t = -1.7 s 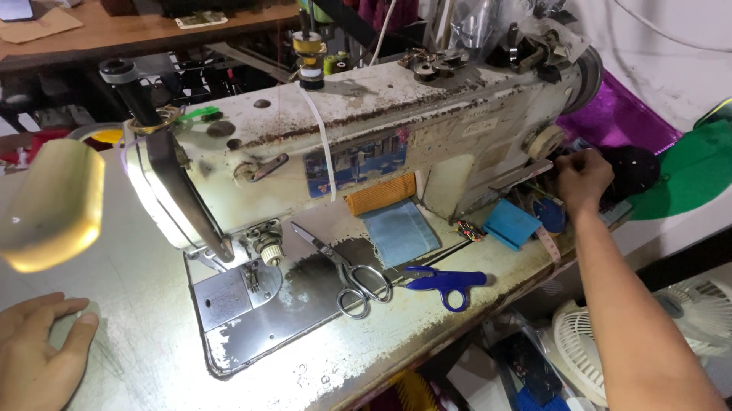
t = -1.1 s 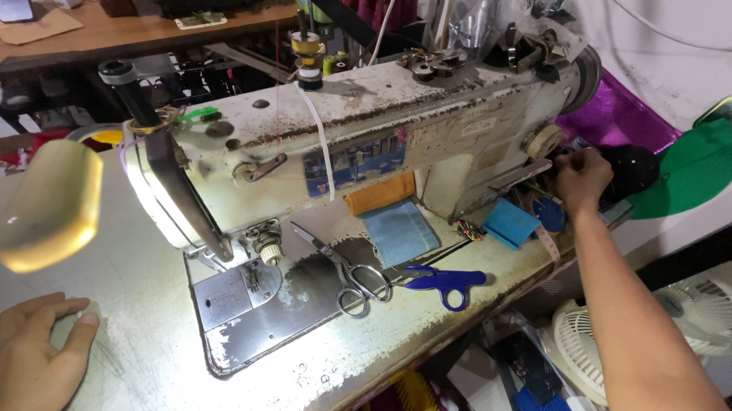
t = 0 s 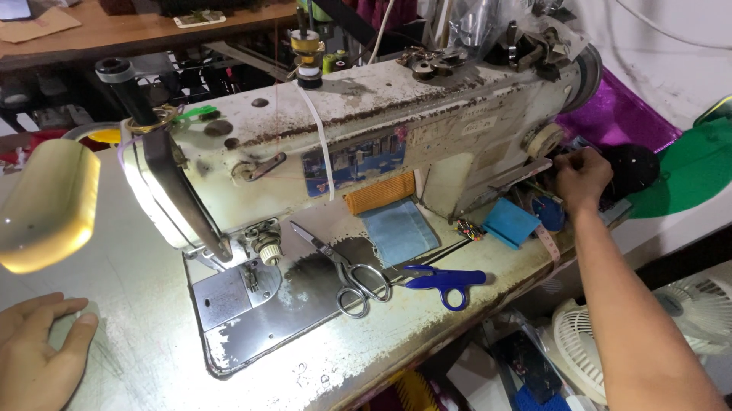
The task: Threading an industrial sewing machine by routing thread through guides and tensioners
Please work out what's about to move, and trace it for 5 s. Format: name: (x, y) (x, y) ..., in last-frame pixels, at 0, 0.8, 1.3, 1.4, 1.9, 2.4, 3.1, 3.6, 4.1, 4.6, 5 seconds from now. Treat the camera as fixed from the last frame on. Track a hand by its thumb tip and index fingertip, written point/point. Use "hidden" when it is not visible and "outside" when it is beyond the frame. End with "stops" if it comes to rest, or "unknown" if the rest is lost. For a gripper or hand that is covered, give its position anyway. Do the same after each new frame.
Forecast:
right hand: (560, 158)/(563, 160) (560, 157)/(563, 159) (561, 158)/(563, 160) (560, 158)/(563, 159) (561, 158)/(562, 160) (556, 155)/(548, 136) (551, 155)/(547, 143) (564, 157)/(567, 160) stops

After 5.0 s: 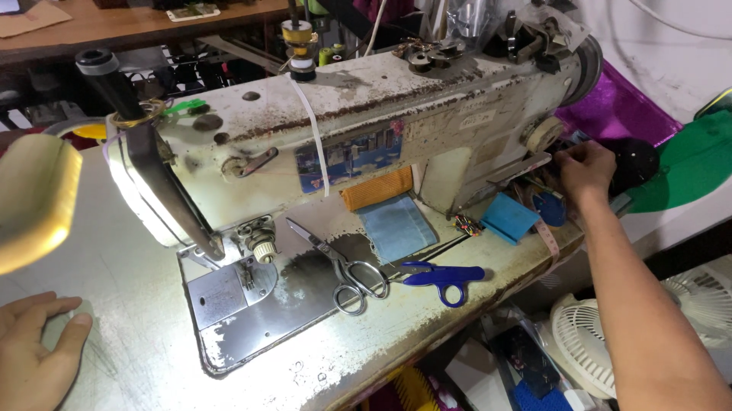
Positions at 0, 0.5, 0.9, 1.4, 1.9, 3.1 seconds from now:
right hand: (560, 154)/(563, 154) (560, 154)/(564, 154) (560, 153)/(555, 142) (552, 154)/(541, 138) (556, 151)/(562, 154) (558, 151)/(561, 151)

